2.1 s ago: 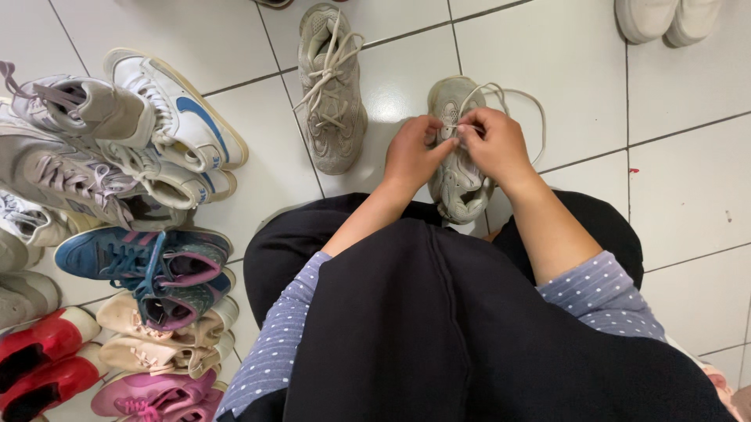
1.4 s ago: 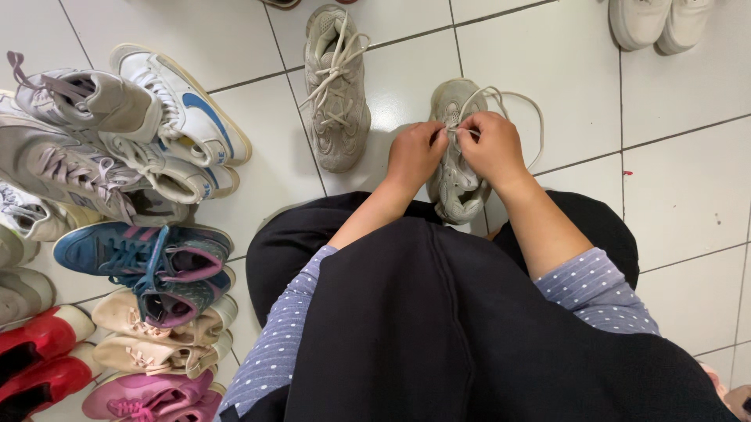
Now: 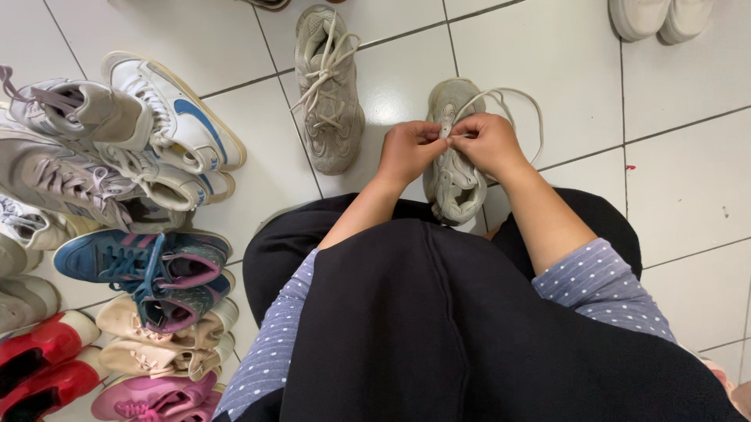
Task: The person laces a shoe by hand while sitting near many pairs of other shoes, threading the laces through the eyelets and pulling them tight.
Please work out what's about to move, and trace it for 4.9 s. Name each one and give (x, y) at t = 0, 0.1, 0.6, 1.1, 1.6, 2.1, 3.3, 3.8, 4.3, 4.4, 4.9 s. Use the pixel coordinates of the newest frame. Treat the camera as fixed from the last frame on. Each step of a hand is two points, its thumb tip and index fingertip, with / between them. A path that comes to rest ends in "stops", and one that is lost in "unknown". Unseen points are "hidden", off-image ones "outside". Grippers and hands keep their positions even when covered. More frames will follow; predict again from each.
worn beige sneaker: (454, 155) (454, 155) (456, 153) (459, 146) (457, 145) (456, 144) (458, 133) stops
off-white shoelace: (474, 103) (474, 103) (472, 102) (467, 100) (462, 102) (458, 106) (460, 106) (456, 110) (447, 114) stops
left hand: (448, 142)/(439, 128) (449, 142)/(439, 127) (448, 136)/(442, 128) (440, 128)/(443, 122) (437, 119)/(439, 117) (442, 136)/(435, 124) (430, 130)/(430, 138) (430, 121)/(431, 125) (383, 94)/(381, 93) (432, 107)/(410, 88) (415, 119)/(410, 125)
right hand: (450, 138)/(449, 134) (451, 138)/(450, 133) (452, 139)/(451, 132) (455, 135)/(460, 110) (444, 144)/(449, 106) (439, 152)/(449, 102) (443, 134)/(473, 76) (443, 135)/(469, 112) (440, 136)/(470, 111) (442, 135)/(471, 110) (455, 120)/(475, 95)

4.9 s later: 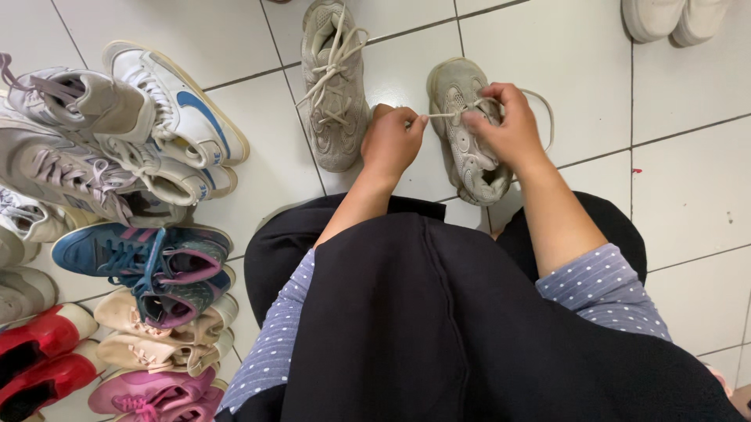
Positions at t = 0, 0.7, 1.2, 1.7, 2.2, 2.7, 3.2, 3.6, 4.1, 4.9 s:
off-white shoelace: (458, 113) (460, 111) (464, 111) (470, 110) (471, 113) (471, 112) (471, 112) (473, 112) (483, 110) (487, 120)
left hand: (422, 118)/(417, 124) (415, 119)/(420, 115) (450, 125)/(447, 116) (463, 127)/(451, 118) (466, 128)/(461, 115) (466, 126)/(459, 120) (465, 126)/(460, 117) (466, 127)/(460, 118) (469, 124)/(468, 111) (465, 126)/(469, 112)
right hand: (463, 120)/(484, 95) (477, 130)/(480, 122) (471, 124)/(474, 121) (477, 124)/(478, 120) (477, 124)/(477, 119) (476, 124)/(477, 119) (473, 125)/(474, 125) (477, 122)/(474, 116) (506, 100)/(502, 99) (494, 135)/(502, 134)

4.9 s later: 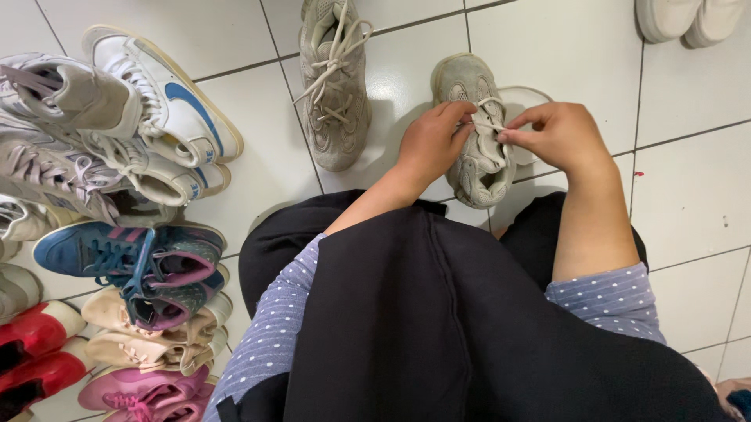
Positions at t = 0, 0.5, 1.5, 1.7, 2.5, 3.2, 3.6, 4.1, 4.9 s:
off-white shoelace: (492, 121) (498, 102) (500, 104) (491, 107) (496, 107) (490, 113) (490, 117) (489, 122) (494, 126)
left hand: (469, 127)/(474, 113) (468, 127)/(472, 113) (468, 127)/(466, 114) (469, 128)/(468, 116) (480, 145)/(466, 98) (478, 148)/(467, 99) (476, 133)/(471, 118) (466, 131)/(463, 121) (465, 134)/(461, 112)
right hand: (498, 137)/(507, 135) (545, 86)/(561, 67) (533, 84)/(542, 89) (492, 114)/(492, 82) (539, 102)/(528, 73) (502, 117)/(510, 120) (499, 129)/(506, 133) (498, 133)/(504, 137) (517, 135)/(525, 135)

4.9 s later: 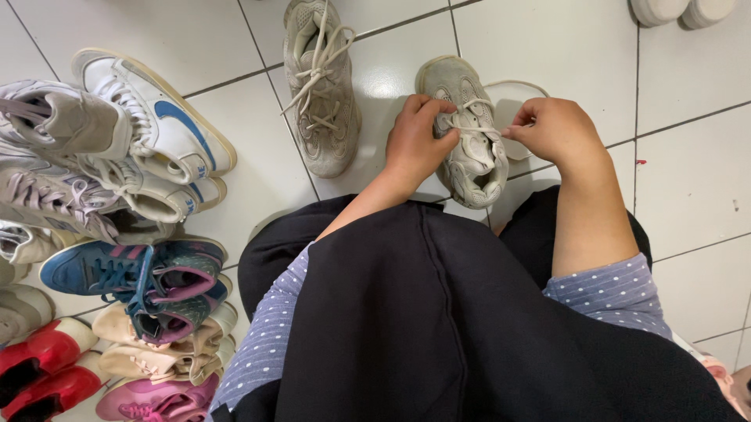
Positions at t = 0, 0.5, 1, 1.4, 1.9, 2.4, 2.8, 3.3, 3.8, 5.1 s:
off-white shoelace: (486, 123) (492, 124) (492, 123) (492, 122) (490, 120) (489, 119) (490, 117) (488, 116) (475, 111) (468, 111)
left hand: (456, 133)/(451, 111) (466, 141)/(456, 106) (471, 153)/(459, 106) (471, 153)/(460, 107) (472, 147)/(460, 107) (462, 149)/(460, 107) (460, 152)/(458, 109) (459, 151)/(458, 109) (456, 134)/(454, 124) (426, 106)/(428, 113)
right hand: (510, 132)/(519, 130) (546, 95)/(519, 94) (537, 101)/(512, 93) (519, 105)/(507, 92) (505, 107)/(510, 110) (490, 138)/(495, 127) (502, 121)/(508, 124) (503, 122)/(508, 125) (478, 138)/(481, 116) (491, 128)/(488, 102)

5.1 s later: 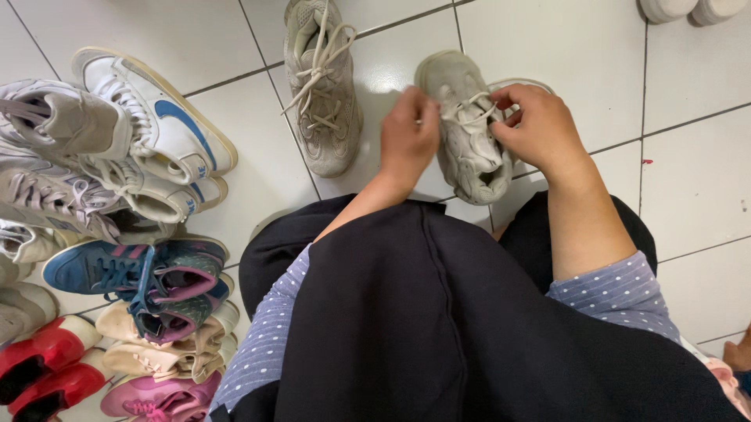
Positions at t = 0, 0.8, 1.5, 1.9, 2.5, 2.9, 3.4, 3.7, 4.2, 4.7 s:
off-white shoelace: (472, 109) (470, 109) (469, 110) (469, 109) (468, 105) (468, 105) (453, 108) (463, 105) stops
left hand: (429, 104)/(431, 111) (455, 123)/(446, 123) (453, 120)/(441, 125) (456, 124)/(449, 127) (444, 100)/(437, 118) (449, 122)/(457, 97) (399, 78)/(396, 71) (443, 116)/(436, 121) (446, 118)/(431, 126) (449, 122)/(439, 126)
right hand: (495, 126)/(492, 99) (491, 124)/(489, 102) (492, 125)/(483, 102) stops

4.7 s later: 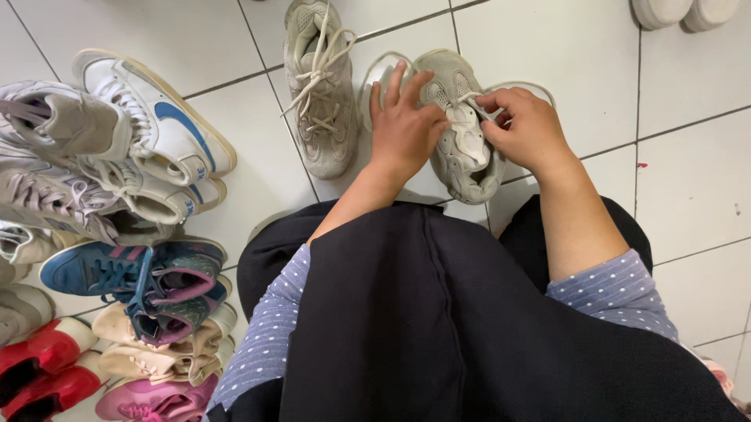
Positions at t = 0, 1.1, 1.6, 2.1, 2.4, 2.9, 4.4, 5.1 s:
left hand: (449, 124)/(438, 128) (449, 121)/(445, 119) (453, 124)/(445, 126) (452, 127)/(445, 129) (447, 129)/(442, 129) (448, 128)/(444, 126) (461, 128)/(449, 104) (466, 145)/(440, 86)
right hand: (489, 126)/(476, 106) (477, 126)/(469, 106) (473, 128)/(465, 110) (470, 128)/(469, 104) (462, 131)/(462, 95) (465, 133)/(473, 109) (508, 99)/(508, 97) (486, 114)/(490, 120)

